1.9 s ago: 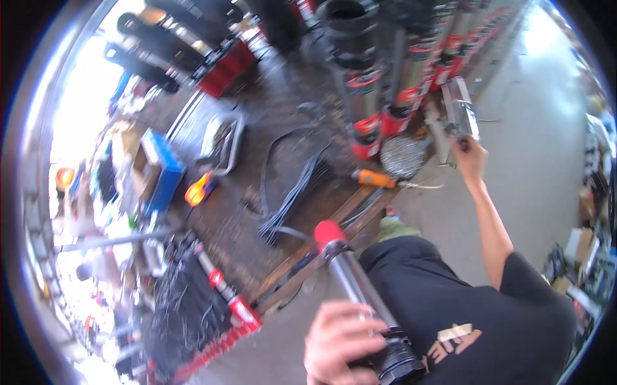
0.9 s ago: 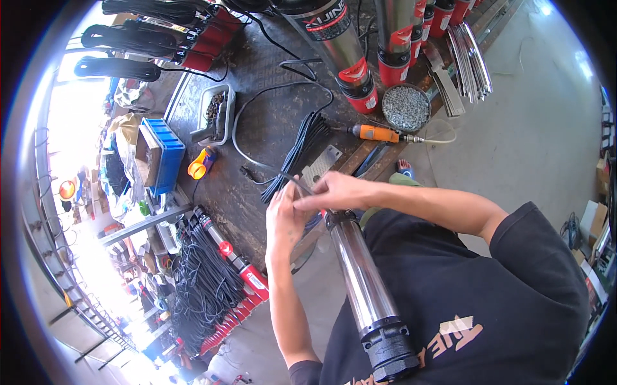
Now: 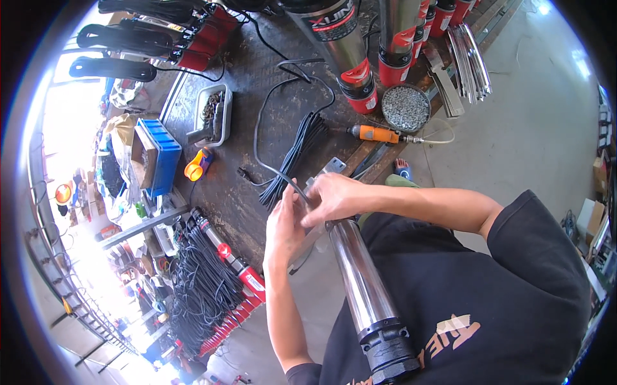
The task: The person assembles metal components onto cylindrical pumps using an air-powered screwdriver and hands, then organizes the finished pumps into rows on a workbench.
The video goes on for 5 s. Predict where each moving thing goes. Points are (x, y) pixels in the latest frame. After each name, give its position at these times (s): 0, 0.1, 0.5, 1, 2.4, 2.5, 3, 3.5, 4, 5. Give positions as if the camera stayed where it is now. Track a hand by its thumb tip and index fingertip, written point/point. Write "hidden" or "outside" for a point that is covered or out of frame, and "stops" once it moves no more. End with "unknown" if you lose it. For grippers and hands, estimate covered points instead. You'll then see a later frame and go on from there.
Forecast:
steel cylindrical pump with red base and cable: (355, 265) (355, 265) (355, 265) (356, 266) (271, 170) (284, 164) (302, 171) (302, 169) (302, 167) (308, 164)
perforated metal strainer band: (326, 175) (328, 182) (335, 210) (336, 214) (292, 174) (304, 171) (316, 182) (319, 181) (318, 179) (320, 172)
left hand: (305, 216)/(295, 184) (302, 218)/(301, 199) (312, 240)/(319, 219) (342, 245)/(326, 221) (279, 181)/(288, 180) (292, 176)/(301, 180) (318, 180)/(312, 187) (337, 183)/(307, 187) (329, 180)/(312, 187) (327, 172)/(313, 174)
right hand: (308, 223)/(317, 212) (295, 210)/(307, 206) (355, 211)/(342, 206) (368, 223)/(344, 213) (287, 184)/(289, 181) (299, 185)/(300, 179) (320, 190)/(313, 179) (314, 182)/(312, 162) (317, 177)/(323, 173) (410, 113)/(412, 108)

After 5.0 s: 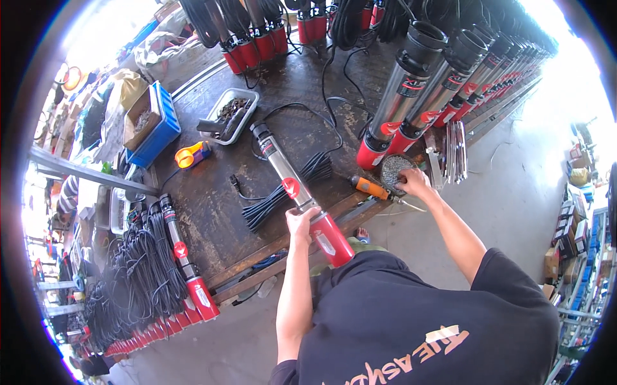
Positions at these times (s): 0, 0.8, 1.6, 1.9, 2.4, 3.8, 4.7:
orange air-powered screwdriver: (370, 188) (370, 188) (376, 191) (360, 184) (338, 185) (344, 179) (341, 184)
right hand: (398, 181)/(400, 178) (319, 203)/(317, 201) (367, 175)/(357, 183) (361, 172)/(351, 184) (313, 183)/(319, 161) (328, 179)/(333, 171) (326, 184)/(329, 177)

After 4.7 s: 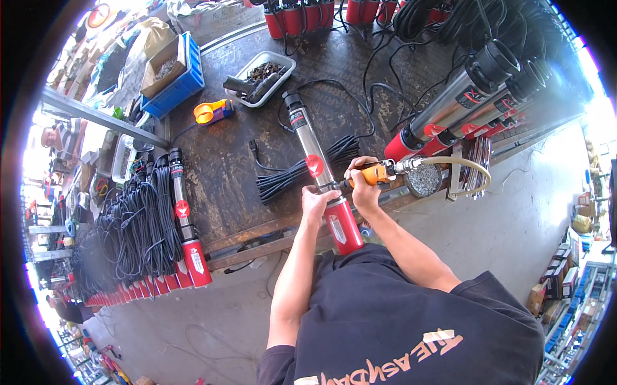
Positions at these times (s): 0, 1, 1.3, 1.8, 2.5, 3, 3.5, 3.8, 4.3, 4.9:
orange air-powered screwdriver: (373, 174) (473, 241) (484, 253) (488, 238) (439, 216) (385, 199) (375, 185) (373, 185) (386, 182) (398, 205)
perforated metal strainer band: (328, 188) (332, 199) stops
left hand: (337, 192)/(317, 186) (406, 183)/(406, 176) (421, 175)/(418, 174) (409, 173)/(413, 174) (354, 194)/(363, 196) (333, 200)/(335, 201) (314, 202)/(319, 201) (306, 179)/(313, 189) (332, 179)/(326, 186) (305, 193)/(308, 191)
right hand: (353, 170)/(359, 163) (452, 217)/(460, 217) (460, 234)/(469, 235) (464, 218)/(471, 217) (417, 205)/(423, 195) (361, 192)/(366, 186) (355, 182)/(360, 175) (350, 182)/(355, 177) (358, 174)/(361, 170) (372, 187)/(379, 178)

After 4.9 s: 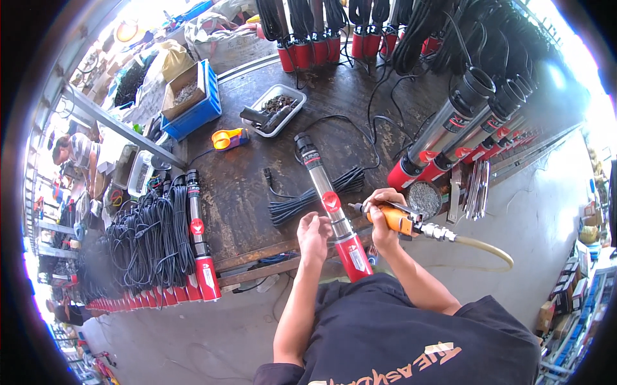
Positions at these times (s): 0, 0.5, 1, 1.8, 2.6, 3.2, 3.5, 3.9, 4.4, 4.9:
orange air-powered screwdriver: (394, 219) (379, 195) (350, 159) (328, 129) (325, 122) (350, 136) (344, 133) (325, 126) (309, 129) (305, 126)
left hand: (314, 216)/(317, 214) (319, 195)/(327, 196) (318, 167)/(323, 172) (315, 155)/(320, 151) (307, 160)/(314, 163) (320, 159)/(325, 158) (319, 154)/(323, 157) (317, 152)/(319, 150) (317, 159)/(326, 163) (361, 214)/(329, 209)
right hand: (373, 207)/(379, 199) (362, 191)/(367, 176) (345, 160)/(349, 147) (324, 132)/(324, 123) (317, 126)/(319, 121) (341, 135)/(342, 124) (338, 132)/(339, 121) (320, 129)/(318, 120) (308, 132)/(306, 124) (302, 130)/(300, 128)

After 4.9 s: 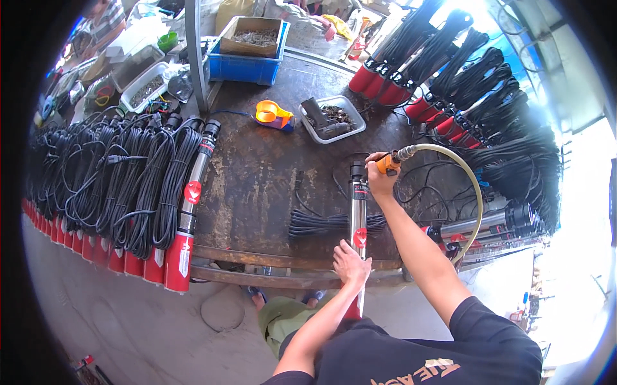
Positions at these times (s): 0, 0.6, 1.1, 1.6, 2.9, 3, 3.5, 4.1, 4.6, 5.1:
steel cylindrical pump with red base and cable: (359, 236) (339, 242) (322, 240) (329, 251) (360, 253) stops
orange air-powered screwdriver: (388, 165) (409, 275) (389, 263) (397, 264) stops
long metal cable guard strip: hidden hidden hidden (431, 271) (426, 295) (421, 296) (399, 261) (400, 263) (366, 181) (356, 222)
left hand: (370, 259)/(343, 242) (339, 259)/(314, 249) (323, 260)/(300, 241) (335, 269)/(312, 257) (418, 271)/(419, 263) (416, 270)/(416, 263) (372, 189)/(357, 180) (365, 190)/(364, 194) (356, 170)/(352, 172) (349, 164)/(348, 171)
right hand: (370, 162)/(371, 159) (416, 267)/(398, 253) (392, 251)/(383, 242) (439, 271)/(437, 272) (439, 272)/(440, 261) (432, 272)/(428, 266) (394, 282)/(390, 283) (391, 285)/(388, 279) (355, 194)/(360, 195) (362, 228)/(362, 220)

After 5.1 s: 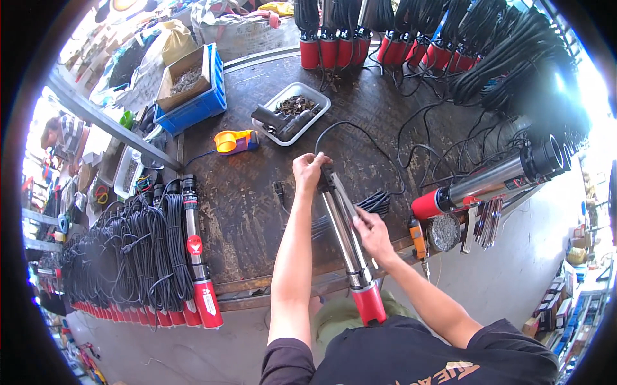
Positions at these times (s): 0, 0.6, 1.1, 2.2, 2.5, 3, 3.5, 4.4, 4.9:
long metal cable guard strip: (351, 212) (344, 221) (343, 239) (348, 238) (353, 246) (354, 248) (351, 244) (345, 238) hidden
left hand: (322, 153)/(326, 160) (327, 187)/(303, 183) (334, 204)/(311, 191) (341, 201)/(316, 191) (343, 200)/(318, 189) (342, 201)/(319, 188) (340, 201)/(317, 190) (335, 200)/(312, 187) (333, 202)/(309, 193)
right hand: (356, 219)/(356, 208) (343, 232)/(351, 215) (438, 236)/(445, 232) (369, 205)/(369, 200) (326, 184)/(327, 180) (340, 171)/(341, 177) (333, 186)/(331, 180) (421, 229)/(412, 228) (398, 216)/(382, 225)

